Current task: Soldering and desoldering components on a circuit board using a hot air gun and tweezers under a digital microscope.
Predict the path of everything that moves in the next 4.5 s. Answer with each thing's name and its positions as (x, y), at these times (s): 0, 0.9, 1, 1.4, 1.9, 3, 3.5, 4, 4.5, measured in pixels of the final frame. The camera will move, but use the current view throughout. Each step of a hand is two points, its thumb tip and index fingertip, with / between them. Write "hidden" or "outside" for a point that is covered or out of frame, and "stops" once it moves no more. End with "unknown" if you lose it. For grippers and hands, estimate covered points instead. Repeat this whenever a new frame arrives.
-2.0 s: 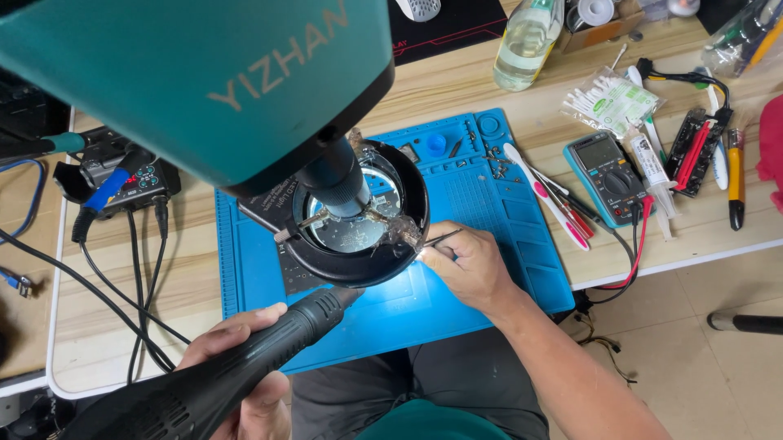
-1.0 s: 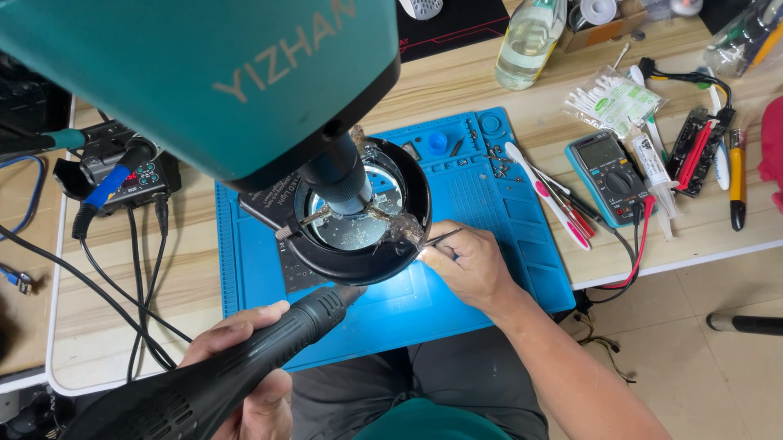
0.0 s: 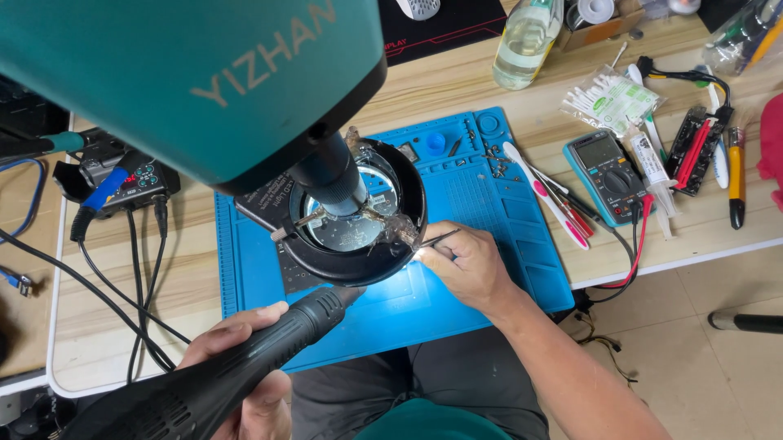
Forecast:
black hot air gun: (220, 376) (220, 376) (220, 376) (220, 375) (220, 375) (308, 395) (463, 420) (545, 289) (527, 276)
black tweezers: (436, 240) (438, 238) (437, 238) (437, 237) (437, 237) (457, 286) stops
left hand: (268, 381)/(245, 330) (268, 382)/(242, 331) (267, 383)/(242, 330) (269, 382)/(244, 332) (269, 379)/(245, 330) (343, 435)/(298, 376) (450, 433)/(443, 410) unknown
right hand: (420, 250)/(448, 268) (422, 249)/(446, 266) (423, 249)/(446, 266) (424, 248)/(441, 263) (422, 250)/(444, 265) (498, 289)/(469, 261) (462, 415)/(457, 358) (456, 300)/(464, 258) (438, 296)/(448, 268)

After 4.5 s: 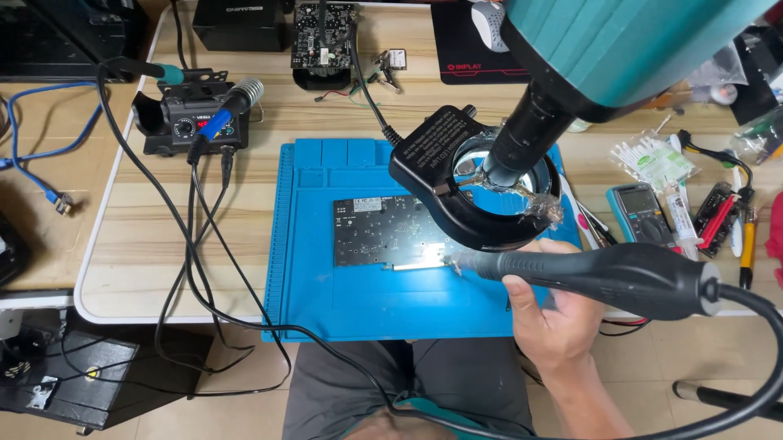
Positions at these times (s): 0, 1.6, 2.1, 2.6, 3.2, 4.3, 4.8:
black hot air gun: (593, 274) (574, 267) (581, 268) (583, 267) (591, 272) (595, 268) (595, 265)

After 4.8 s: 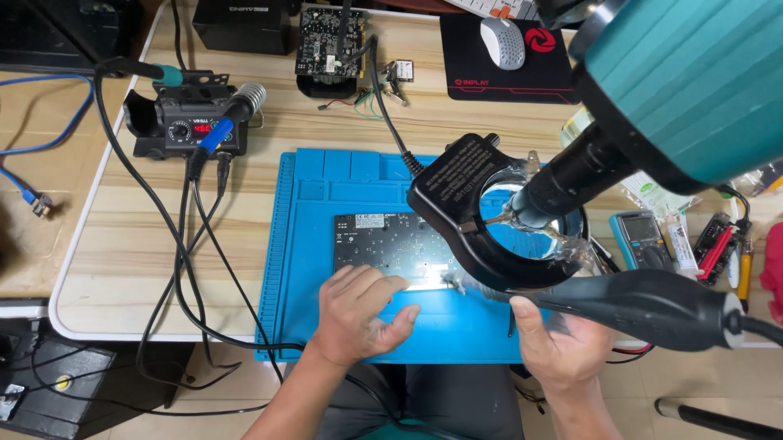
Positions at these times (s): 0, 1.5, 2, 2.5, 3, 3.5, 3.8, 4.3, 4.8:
black hot air gun: (609, 302) (584, 302) (577, 301) (613, 297) (595, 294) (591, 293) (599, 293) (608, 288) (610, 290)
left hand: (415, 307)/(405, 289) (412, 300)/(402, 291) (413, 298)/(403, 292) (411, 296)/(409, 286) (408, 294)/(404, 290) stops
right hand: (514, 303)/(532, 291) (528, 310)/(533, 274) (523, 309)/(526, 274) (527, 303)/(523, 285) (509, 302)/(522, 287) (507, 293)/(521, 283) (510, 293)/(527, 282) (513, 292)/(539, 273) (518, 293)/(540, 272)

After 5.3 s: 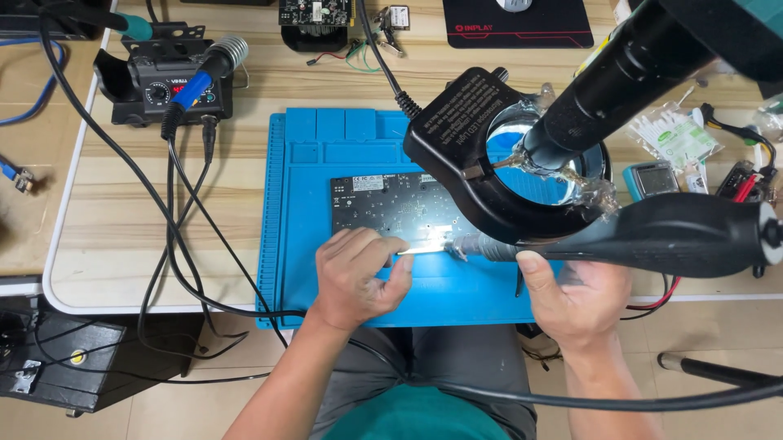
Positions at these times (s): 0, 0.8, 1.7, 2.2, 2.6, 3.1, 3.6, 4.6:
black hot air gun: (626, 240) (626, 235) (611, 248) (608, 251) (611, 247) (609, 255) (616, 250) (612, 249)
right hand: (529, 253)/(551, 226) (528, 245)/(547, 222) (515, 250)/(537, 228) (514, 251)/(535, 231) (516, 253)/(535, 228) (513, 254)/(538, 233) stops

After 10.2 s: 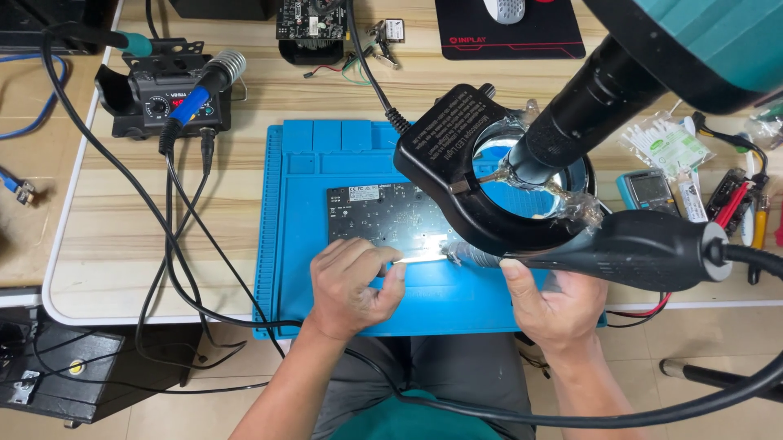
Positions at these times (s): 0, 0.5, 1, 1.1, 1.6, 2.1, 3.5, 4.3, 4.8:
black hot air gun: (595, 251) (598, 251) (604, 251) (602, 248) (607, 252) stops
right hand: (507, 258)/(524, 236) (508, 258)/(524, 238) (509, 258)/(526, 236) (510, 258)/(529, 237) (509, 259)/(529, 235) (508, 258)/(531, 230) (509, 265)/(541, 236) stops

